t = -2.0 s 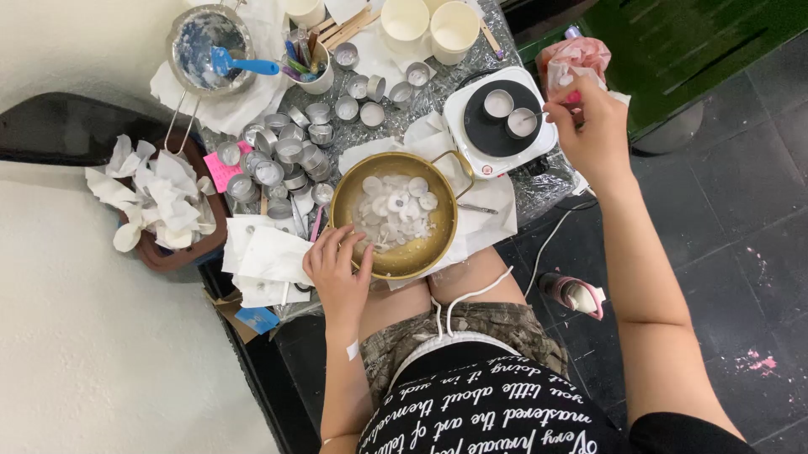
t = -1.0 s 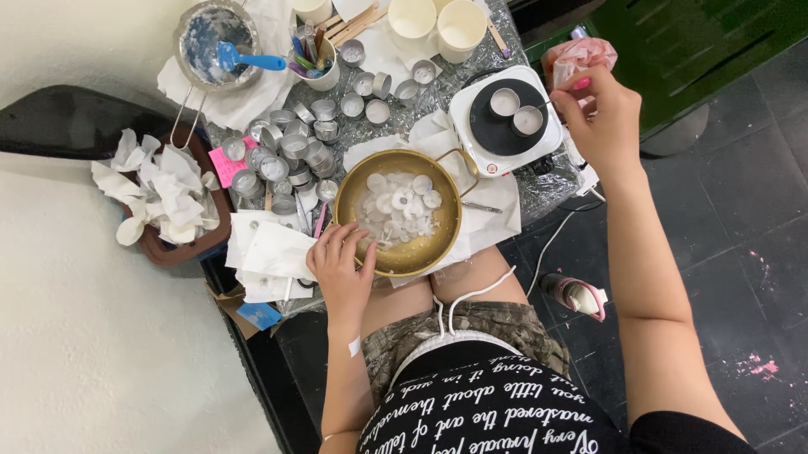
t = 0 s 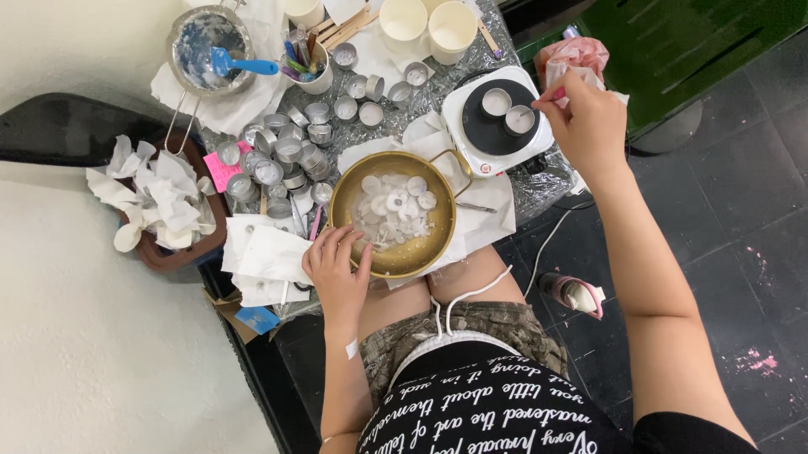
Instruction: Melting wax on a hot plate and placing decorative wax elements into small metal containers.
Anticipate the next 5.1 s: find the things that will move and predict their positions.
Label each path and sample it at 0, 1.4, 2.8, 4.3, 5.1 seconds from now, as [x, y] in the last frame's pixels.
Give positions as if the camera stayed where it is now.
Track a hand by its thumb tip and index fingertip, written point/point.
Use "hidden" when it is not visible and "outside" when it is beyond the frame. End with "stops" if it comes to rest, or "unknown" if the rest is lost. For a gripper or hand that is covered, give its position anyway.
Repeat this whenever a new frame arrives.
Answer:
pink-handled metal tool: [545, 101] [527, 76] [522, 77] [535, 84] [541, 80]
right hand: [534, 103]/[554, 105] [515, 80]/[533, 76] [509, 81]/[527, 76] [519, 89]/[536, 86] [525, 82]/[542, 79]

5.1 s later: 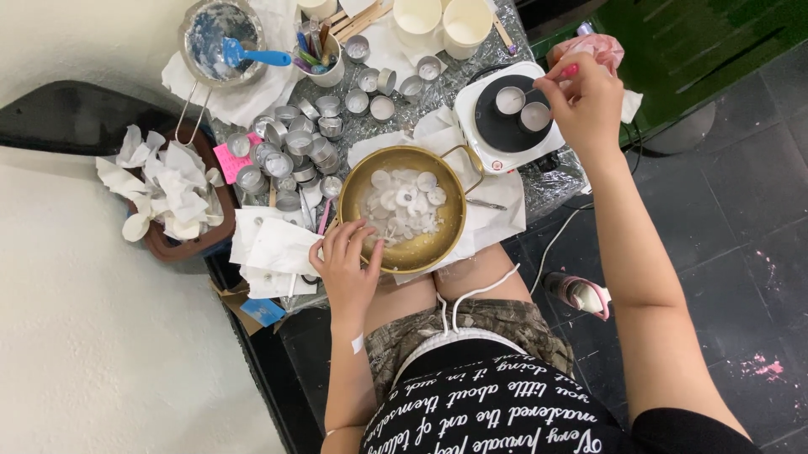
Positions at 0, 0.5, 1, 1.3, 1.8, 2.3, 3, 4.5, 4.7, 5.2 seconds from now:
pink-handled metal tool: [555, 78] [548, 73] [536, 82] [548, 77] [543, 74] [531, 79] [540, 69] [527, 64] [540, 66] [564, 94]
right hand: [539, 80]/[557, 77] [534, 79]/[550, 74] [521, 87]/[536, 81] [536, 87]/[549, 81] [530, 80]/[542, 74] [515, 89]/[532, 82] [527, 79]/[542, 75] [514, 76]/[531, 66] [525, 79]/[544, 75] [549, 103]/[574, 98]

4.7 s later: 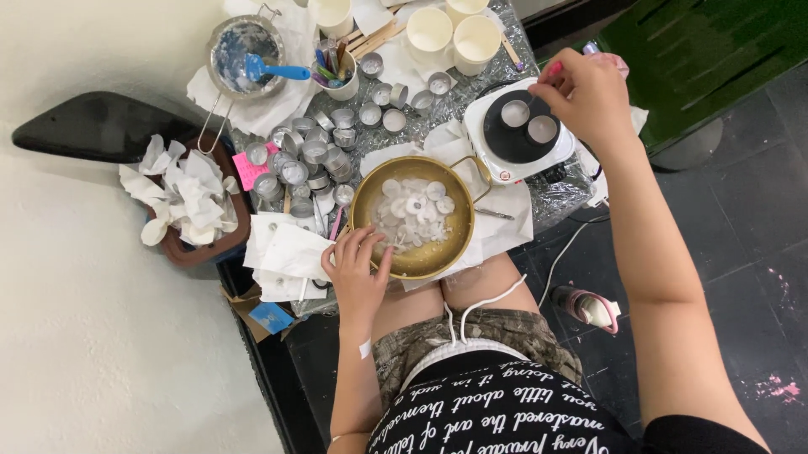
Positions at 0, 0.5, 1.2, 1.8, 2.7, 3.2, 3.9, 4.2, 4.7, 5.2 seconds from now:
pink-handled metal tool: [547, 77] [571, 104] [578, 94] [576, 98] [566, 102] [582, 95] [577, 90] [588, 98] [581, 102] [571, 107]
right hand: [532, 89]/[551, 86] [556, 113]/[580, 108] [562, 102]/[586, 97] [557, 106]/[573, 101] [550, 113]/[571, 108] [564, 106]/[591, 103] [559, 98]/[577, 91] [573, 105]/[595, 107] [563, 108]/[593, 109] [558, 112]/[582, 111]

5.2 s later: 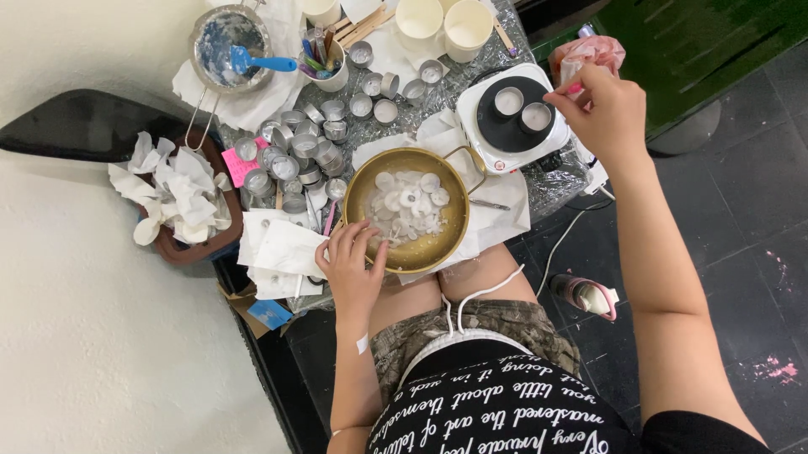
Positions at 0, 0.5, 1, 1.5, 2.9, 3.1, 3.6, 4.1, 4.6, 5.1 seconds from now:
pink-handled metal tool: [563, 95] [566, 97] [558, 103] [591, 83] [569, 87] [574, 82] [558, 90] [556, 90] [567, 78] [561, 79]
right hand: [550, 100]/[574, 98] [551, 103]/[575, 102] [545, 109]/[565, 107] [571, 92]/[588, 90] [553, 97]/[574, 94] [558, 94]/[579, 89] [542, 105]/[560, 94] [539, 100]/[554, 94] [551, 93]/[567, 85] [546, 93]/[564, 73]

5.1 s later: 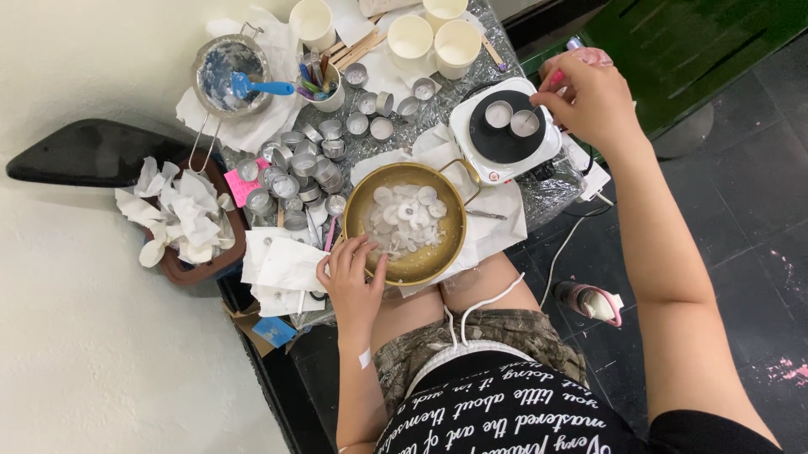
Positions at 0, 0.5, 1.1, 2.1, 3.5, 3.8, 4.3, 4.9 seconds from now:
pink-handled metal tool: [549, 86] [543, 84] [550, 87] [555, 93] [555, 89] [526, 86] [521, 87] [556, 94]
right hand: [535, 101]/[551, 80] [530, 98]/[548, 88] [535, 100]/[561, 93] [538, 107]/[558, 97] [536, 102]/[555, 95] [511, 100]/[531, 89] [503, 101]/[524, 90] [538, 106]/[559, 99]

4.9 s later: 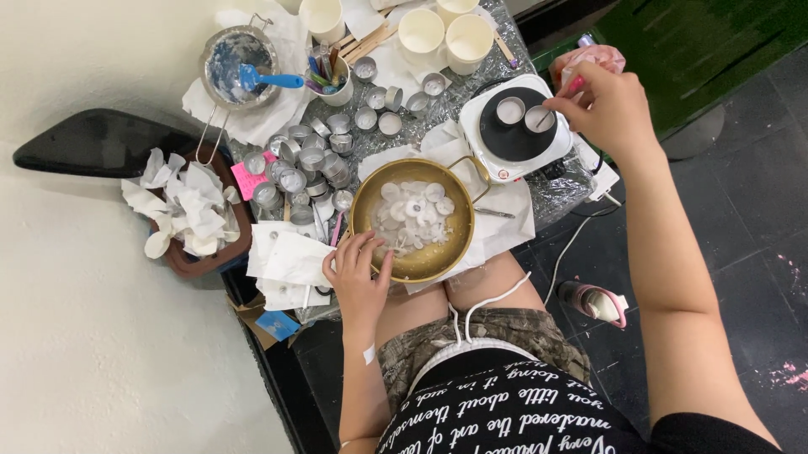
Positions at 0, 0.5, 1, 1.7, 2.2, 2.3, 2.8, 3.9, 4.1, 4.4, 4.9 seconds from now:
pink-handled metal tool: [567, 93] [577, 91] [572, 90] [574, 95] [570, 95] [577, 88] [582, 82] [534, 79] [545, 77] stops
right hand: [548, 104]/[569, 98] [555, 105]/[585, 96] [551, 101]/[573, 95] [555, 107]/[576, 93] [550, 107]/[570, 100] [557, 101]/[579, 93] [562, 93]/[582, 83] [519, 92]/[538, 81] [526, 94]/[547, 84] [523, 89]/[540, 83] [527, 86]/[546, 79]

